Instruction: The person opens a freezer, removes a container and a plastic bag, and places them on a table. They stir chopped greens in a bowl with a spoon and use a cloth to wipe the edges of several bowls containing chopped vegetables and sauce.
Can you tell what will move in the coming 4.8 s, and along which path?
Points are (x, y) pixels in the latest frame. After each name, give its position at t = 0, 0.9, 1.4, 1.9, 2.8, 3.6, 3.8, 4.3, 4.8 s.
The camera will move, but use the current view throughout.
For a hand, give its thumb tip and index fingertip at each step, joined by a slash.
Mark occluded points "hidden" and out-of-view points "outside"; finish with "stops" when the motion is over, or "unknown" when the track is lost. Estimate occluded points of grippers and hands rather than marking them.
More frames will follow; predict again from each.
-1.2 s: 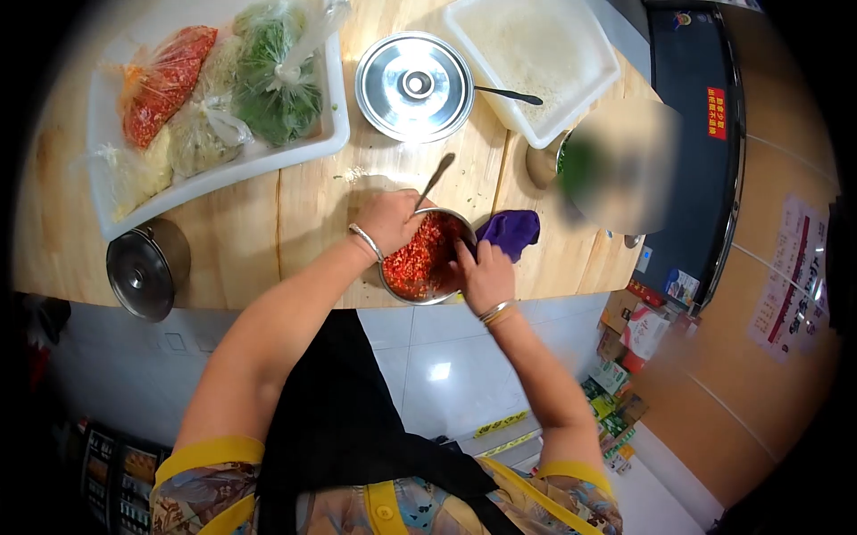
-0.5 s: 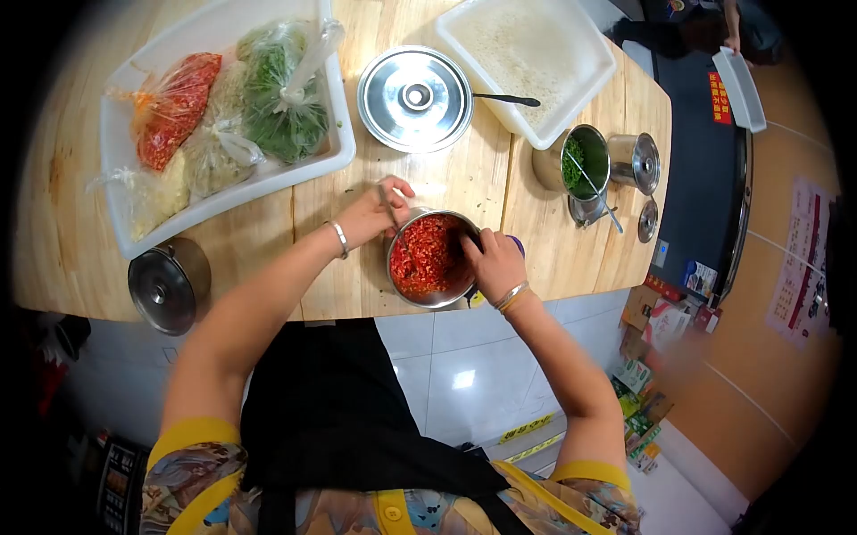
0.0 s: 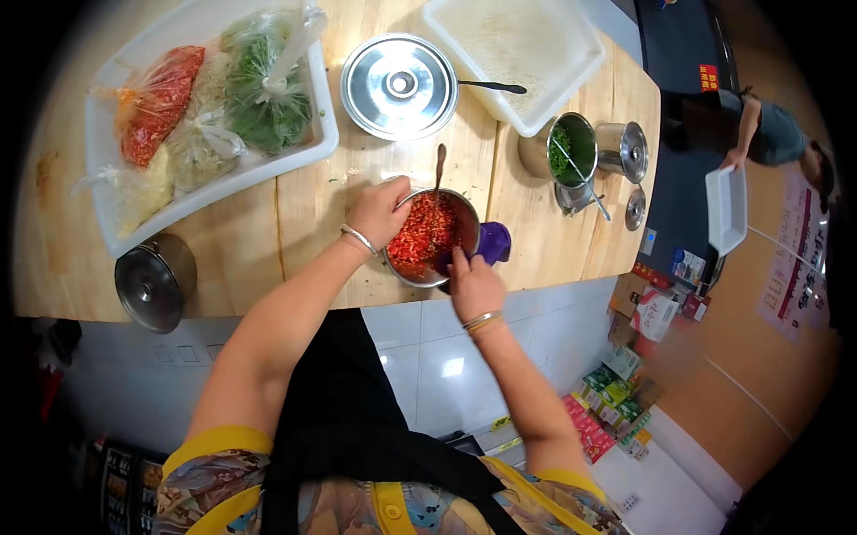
steel pot of chopped red chili: (431, 237) (427, 243) (433, 239) (435, 247) (439, 252) (435, 252) (434, 257) (439, 249) (434, 249)
purple cloth: (489, 245) (490, 246) (479, 246) (493, 247) (488, 251) (484, 242) (491, 229) (490, 242) (508, 277)
long metal chili spoon: (438, 183) (391, 259) (446, 308) stops
left hand: (412, 203)/(404, 200) (370, 263)/(368, 257) (457, 178)/(464, 180) (433, 201)/(432, 186) (413, 216)/(423, 209) (411, 217)/(419, 207) (415, 222)/(423, 213) (406, 217)/(416, 206) (409, 214)/(414, 203)
right hand: (455, 268)/(461, 251) (462, 262)/(468, 256) (477, 234)/(474, 223) (460, 259)/(467, 249) (478, 269)/(484, 258) (467, 259)/(470, 247) (458, 236)/(454, 228) (458, 251)/(464, 246) (549, 270)/(550, 264)

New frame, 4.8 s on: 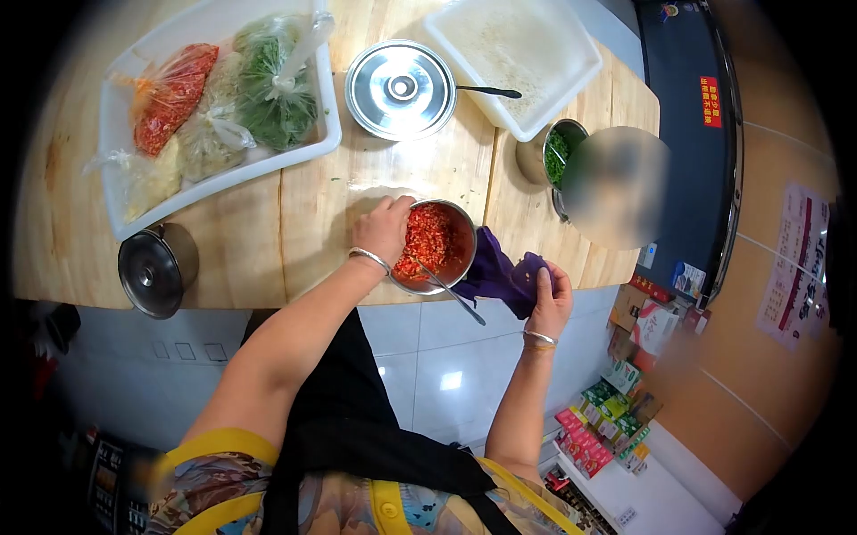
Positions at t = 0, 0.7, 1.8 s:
purple cloth: (502, 276) (480, 257) (477, 242)
left hand: (407, 212)/(412, 202) (429, 227)/(435, 214) (437, 211)/(443, 205)
right hand: (543, 269)/(544, 264) (480, 252)/(490, 249) (483, 238)/(484, 222)

